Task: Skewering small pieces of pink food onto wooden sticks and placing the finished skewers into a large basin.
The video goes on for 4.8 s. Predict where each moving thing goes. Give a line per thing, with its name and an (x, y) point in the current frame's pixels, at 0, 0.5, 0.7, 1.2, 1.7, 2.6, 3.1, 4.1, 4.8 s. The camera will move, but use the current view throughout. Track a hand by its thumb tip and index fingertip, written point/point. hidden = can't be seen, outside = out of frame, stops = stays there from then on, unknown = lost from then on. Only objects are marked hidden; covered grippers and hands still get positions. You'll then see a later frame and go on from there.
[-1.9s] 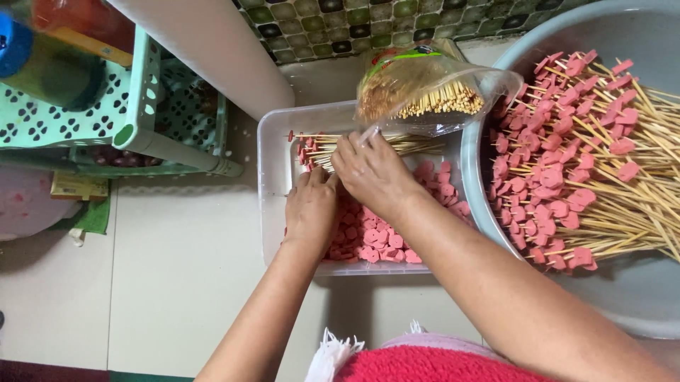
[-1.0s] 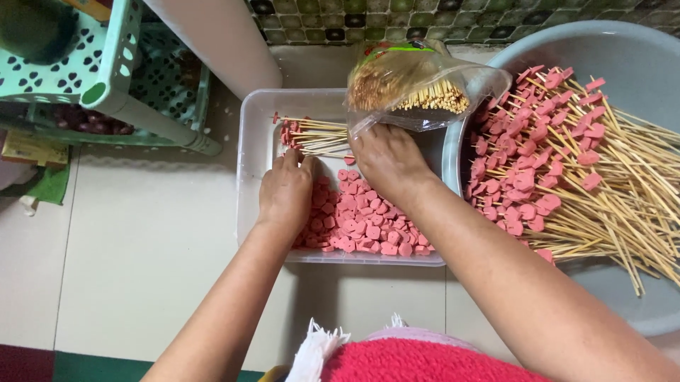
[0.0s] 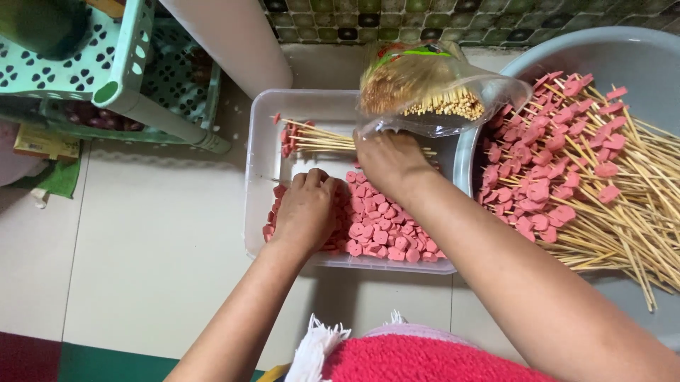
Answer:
bundle of skewers with pink slices: (353, 144) (372, 204) (448, 234) (630, 184) (653, 197) (658, 253) stops
wooden skewer: hidden hidden hidden hidden hidden hidden hidden (457, 103) (544, 162)
left hand: (319, 208)/(330, 189) (221, 128)/(282, 110) (361, 119)/(425, 140) (568, 112)/(577, 92) (581, 160)/(560, 93) (321, 214)/(332, 198) (312, 204)/(329, 194) (315, 203)/(326, 188) (335, 180)/(342, 168)
right hand: (370, 158)/(368, 169) (430, 231)/(407, 221) (457, 250)/(466, 252) (628, 191)/(635, 187) (601, 200)/(613, 150) (424, 143)/(421, 133) (428, 117)/(424, 121) (460, 129)/(462, 129) outside

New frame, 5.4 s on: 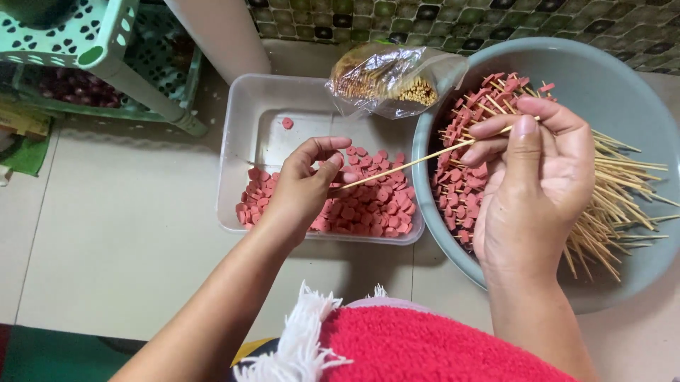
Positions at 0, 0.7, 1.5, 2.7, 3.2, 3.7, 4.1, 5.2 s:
wooden skewer: (436, 155) (452, 162) (402, 199) (392, 180) (389, 179) (389, 173) (342, 143) (340, 124)
pink food slice: hidden hidden hidden (328, 141) (326, 140) (331, 135) (270, 118) (286, 123)
left hand: (337, 155)/(349, 145) (353, 151)/(363, 141) (342, 148)/(355, 138) (326, 145)/(313, 126) (325, 146)/(316, 123) (287, 118)/(294, 114) (310, 148)/(302, 131) (360, 188)/(358, 175)
right hand: (526, 118)/(523, 112) (536, 153)/(524, 148) (416, 211)/(402, 190) (418, 199)/(394, 180) (415, 199)/(390, 177) (409, 191)/(387, 169) (356, 153)/(349, 153) (353, 134)/(354, 135)

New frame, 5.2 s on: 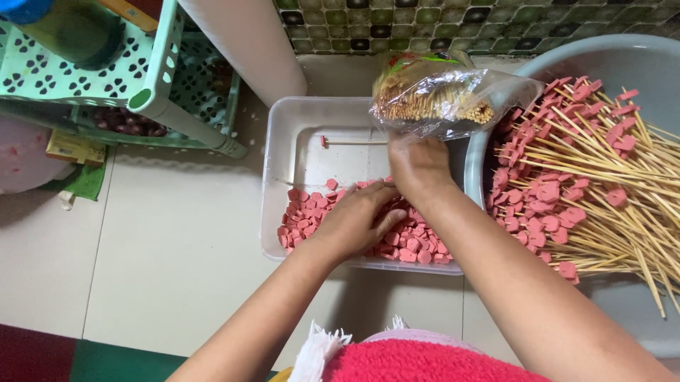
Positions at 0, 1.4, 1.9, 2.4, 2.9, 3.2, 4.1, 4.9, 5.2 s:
wooden skewer: hidden hidden (480, 125) (587, 143) (481, 206) (451, 246) (437, 215) (423, 186) (378, 146)
pink food slice: hidden hidden hidden hidden hidden hidden (365, 171) (360, 145) (323, 141)
left hand: (405, 213)/(402, 196) (336, 197)/(342, 190) (325, 194)/(343, 177) (338, 180)/(353, 169) (372, 175)/(381, 164) (393, 194)/(407, 184) (366, 178)/(351, 153) (348, 175)/(340, 143) (342, 217)/(333, 190)
right hand: (395, 153)/(396, 154) (442, 119)/(439, 126) (515, 143)/(502, 149) outside (513, 220)/(499, 204) (460, 259)/(441, 244) (461, 237)/(432, 212) (442, 196)/(426, 173) (410, 170)/(393, 173)

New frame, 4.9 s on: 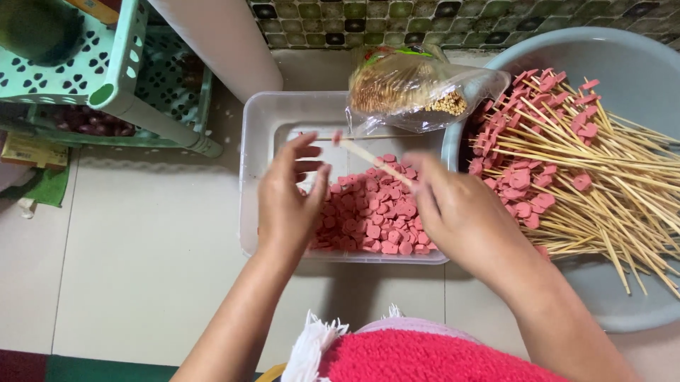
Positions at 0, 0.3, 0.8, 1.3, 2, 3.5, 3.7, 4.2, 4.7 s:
wooden skewer: (398, 175) (355, 138) stops
wooden skewer: hidden hidden hidden hidden hidden (451, 196) (446, 195) (434, 254) (400, 228)
pink food slice: (337, 138) (301, 136) stops
left hand: (326, 169)/(317, 136) (322, 212)/(313, 186) (319, 212)/(321, 189) (313, 198)/(320, 204) (310, 203)/(319, 198) (342, 174)/(348, 180) (343, 181)/(348, 184) (364, 207)/(367, 213) (341, 171)/(345, 173)
right hand: (419, 185)/(403, 164) (388, 163)/(372, 166) (371, 162)/(364, 152) (448, 102)/(422, 116) (402, 111)/(405, 120) (561, 165)/(564, 165) (544, 169)/(539, 169) (457, 271)/(438, 259) (425, 248)/(392, 226)

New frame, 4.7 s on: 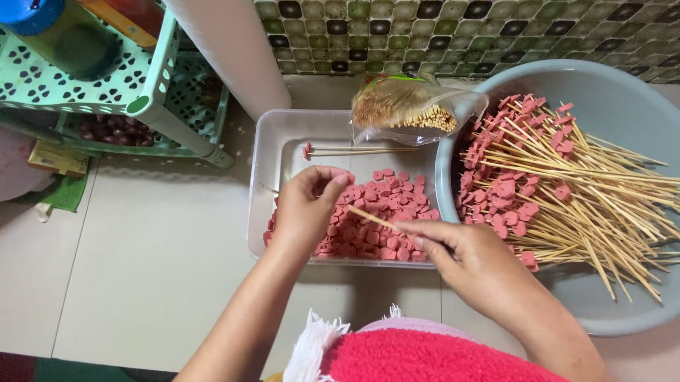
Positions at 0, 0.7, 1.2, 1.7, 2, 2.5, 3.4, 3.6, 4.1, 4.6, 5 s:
wooden skewer: (398, 228) (397, 206) (393, 207) (348, 168) (340, 143) (354, 148) stops
wooden skewer: hidden hidden hidden hidden hidden hidden hidden hidden (524, 61) (412, 183) (394, 223)
pink food slice: (348, 177) (344, 174) (347, 180) (287, 158) (289, 146) (303, 142) stops
left hand: (345, 177)/(349, 179) (347, 179)/(346, 172) (346, 189)/(348, 175) (316, 215)/(306, 193) (317, 224)/(314, 208) (301, 213)/(301, 202) (294, 211)/(300, 204) (292, 211)/(296, 204) (297, 199)/(309, 184) (318, 189)/(327, 170) (286, 196)/(267, 157)
right hand: (422, 246)/(391, 227) (427, 234)/(401, 208) (426, 233)/(394, 208) (382, 184)/(358, 182) (365, 157)/(356, 154) (354, 177)/(347, 176) (406, 119)/(409, 122) (412, 122)/(413, 126) (649, 32)/(639, 14) (474, 181)/(478, 162) (442, 240)/(429, 232)

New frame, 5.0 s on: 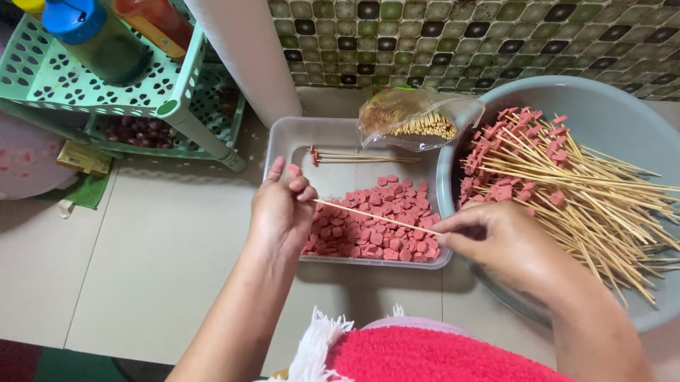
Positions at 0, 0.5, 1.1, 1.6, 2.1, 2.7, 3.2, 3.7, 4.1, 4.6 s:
wooden skewer: (398, 223) (391, 212) (394, 210) (397, 210) (389, 207) (362, 156) (358, 148) stops
pink food slice: (294, 170) (326, 174) (343, 177) (348, 182) (352, 193) (309, 153) stops
left hand: (297, 197)/(280, 161) (322, 174)/(307, 164) (343, 181)/(316, 157) (349, 187)/(318, 158) (356, 199)/(339, 156) (327, 230)/(318, 209) (307, 222)/(312, 211) (299, 217)/(312, 215) (305, 216)/(317, 206) (324, 225)/(319, 225)
right hand: (443, 240)/(431, 234) (410, 234)/(383, 205) (418, 233)/(389, 208) (421, 231)/(389, 206) (416, 227)/(386, 202) (376, 181)/(360, 169) (370, 176)/(358, 167) (408, 117)/(411, 123) (394, 124)/(399, 131) (409, 133)/(409, 137)

